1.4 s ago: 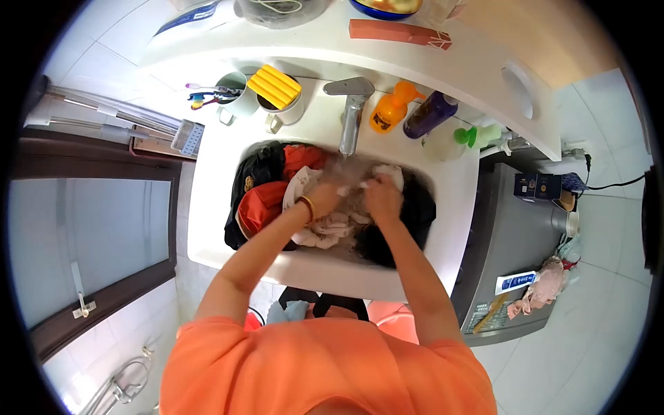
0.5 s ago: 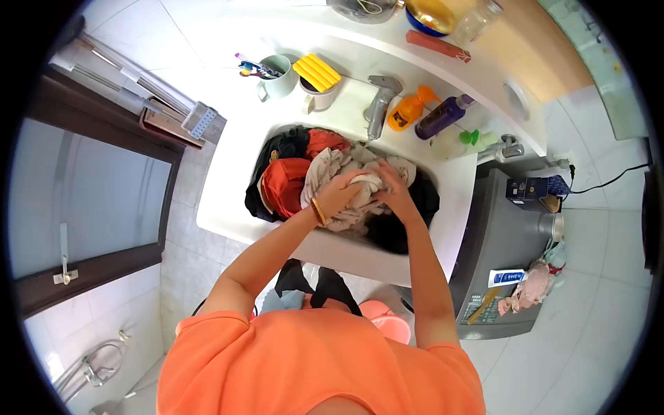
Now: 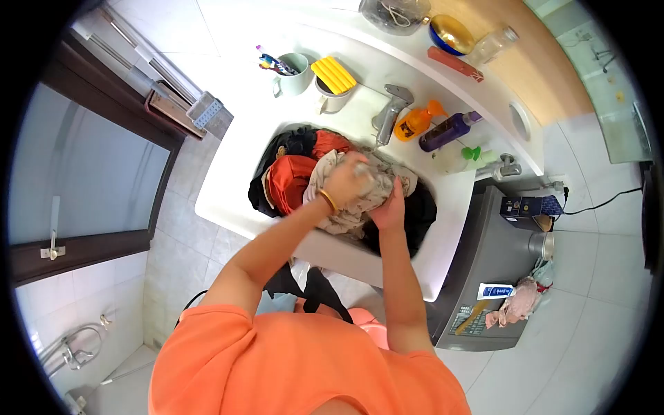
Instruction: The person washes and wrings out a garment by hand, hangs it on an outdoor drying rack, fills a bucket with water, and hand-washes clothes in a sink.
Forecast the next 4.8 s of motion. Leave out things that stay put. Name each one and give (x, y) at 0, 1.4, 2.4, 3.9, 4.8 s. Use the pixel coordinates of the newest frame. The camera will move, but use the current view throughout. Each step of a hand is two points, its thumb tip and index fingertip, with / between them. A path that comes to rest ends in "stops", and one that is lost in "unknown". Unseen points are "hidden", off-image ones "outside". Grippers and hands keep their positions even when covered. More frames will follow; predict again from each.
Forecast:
left hand: (374, 180)/(371, 173) (380, 186)/(372, 189) (364, 209)/(370, 187) (367, 209)/(362, 179) (351, 198)/(356, 164)
right hand: (392, 180)/(382, 172) (368, 192)/(358, 189) (386, 201)/(361, 201) (346, 217)/(342, 213) (408, 191)/(401, 186)

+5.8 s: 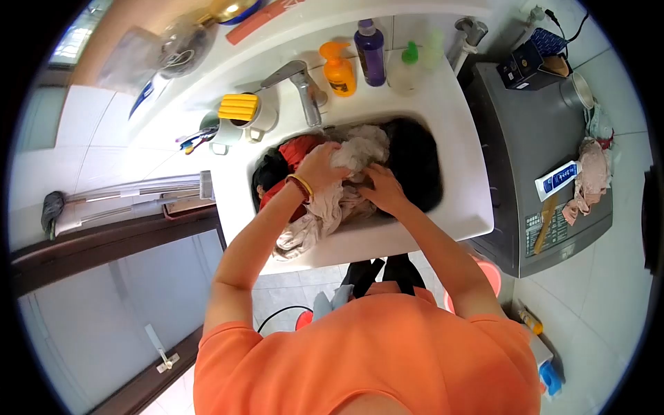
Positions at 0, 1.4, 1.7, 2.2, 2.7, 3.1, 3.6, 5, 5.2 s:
cream floral garment: (337, 187) (353, 170) (358, 168) (329, 164) (342, 209) (347, 206) (341, 201) (353, 187) (351, 183)
left hand: (348, 169)/(339, 144) (339, 179)/(340, 161) (349, 175)/(347, 166) (299, 134)/(307, 131) (336, 195)/(339, 183) (309, 165)/(325, 145) (291, 214)/(340, 224) (320, 176)/(332, 163) (325, 185)/(338, 167)
right hand: (361, 194)/(363, 165) (362, 173)/(361, 166) (357, 170)/(359, 161) (359, 171)/(357, 140) (361, 189)/(338, 194) (370, 188)/(342, 181) (377, 188)/(341, 187) (399, 185)/(380, 197) (401, 171)/(384, 171)

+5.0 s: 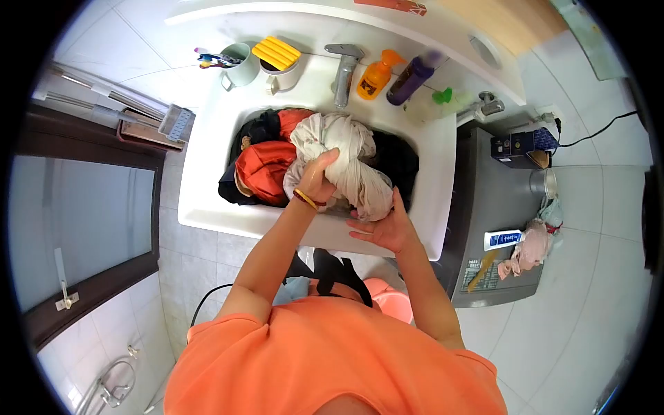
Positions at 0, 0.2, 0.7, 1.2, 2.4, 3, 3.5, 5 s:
cream floral garment: (353, 174) (355, 169) (357, 159) (358, 176) (392, 207) (368, 205) (363, 212) (382, 211)
chrome faucet lever: (343, 51) (343, 51) (343, 51) (343, 51) (343, 51) (343, 51) (343, 51) (357, 49)
left hand: (333, 151)/(346, 145) (338, 160)/(351, 151) (353, 134)/(369, 144) (359, 176)/(370, 172) (354, 157)/(362, 154) (373, 157)/(374, 136) (369, 171)/(363, 137) (385, 100)/(390, 70)
right hand: (391, 190)/(367, 194) (401, 179)/(383, 173) (344, 214)/(337, 204) (320, 237)/(323, 230) (410, 200)/(379, 190) (380, 203)/(343, 208) (362, 184)/(338, 192) (381, 188)/(361, 192)

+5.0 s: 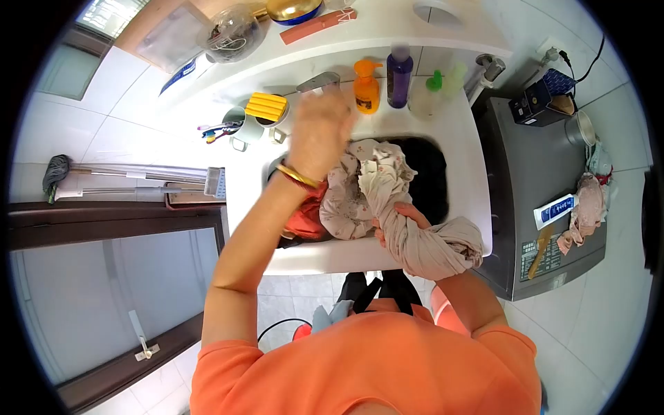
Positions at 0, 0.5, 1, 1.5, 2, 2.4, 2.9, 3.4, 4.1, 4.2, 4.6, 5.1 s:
cream floral garment: (405, 226) (409, 234) (408, 268) (399, 249) (382, 266) (403, 288) (397, 256) (403, 269) (404, 222) (410, 209) (408, 224) (387, 213)
left hand: (358, 122)/(350, 90) (315, 155)/(341, 142) (408, 210)/(415, 179) (402, 195)/(394, 165) (338, 196)/(390, 200) (392, 242)/(380, 233) (386, 169)/(374, 188) (406, 221)/(403, 204) (431, 281)/(455, 267) (411, 279)/(422, 273) (388, 270)/(387, 255) (337, 155)/(341, 157)
right hand: (397, 205)/(379, 213) (409, 215)/(375, 221) (382, 244)/(366, 232) (373, 217)/(364, 210) (379, 258)/(341, 242) (368, 265)/(353, 236) (359, 224)/(367, 187) (374, 260)/(360, 231) (387, 199)/(394, 194) (412, 173)/(410, 173) (430, 193)/(419, 187) (391, 252)/(424, 208)

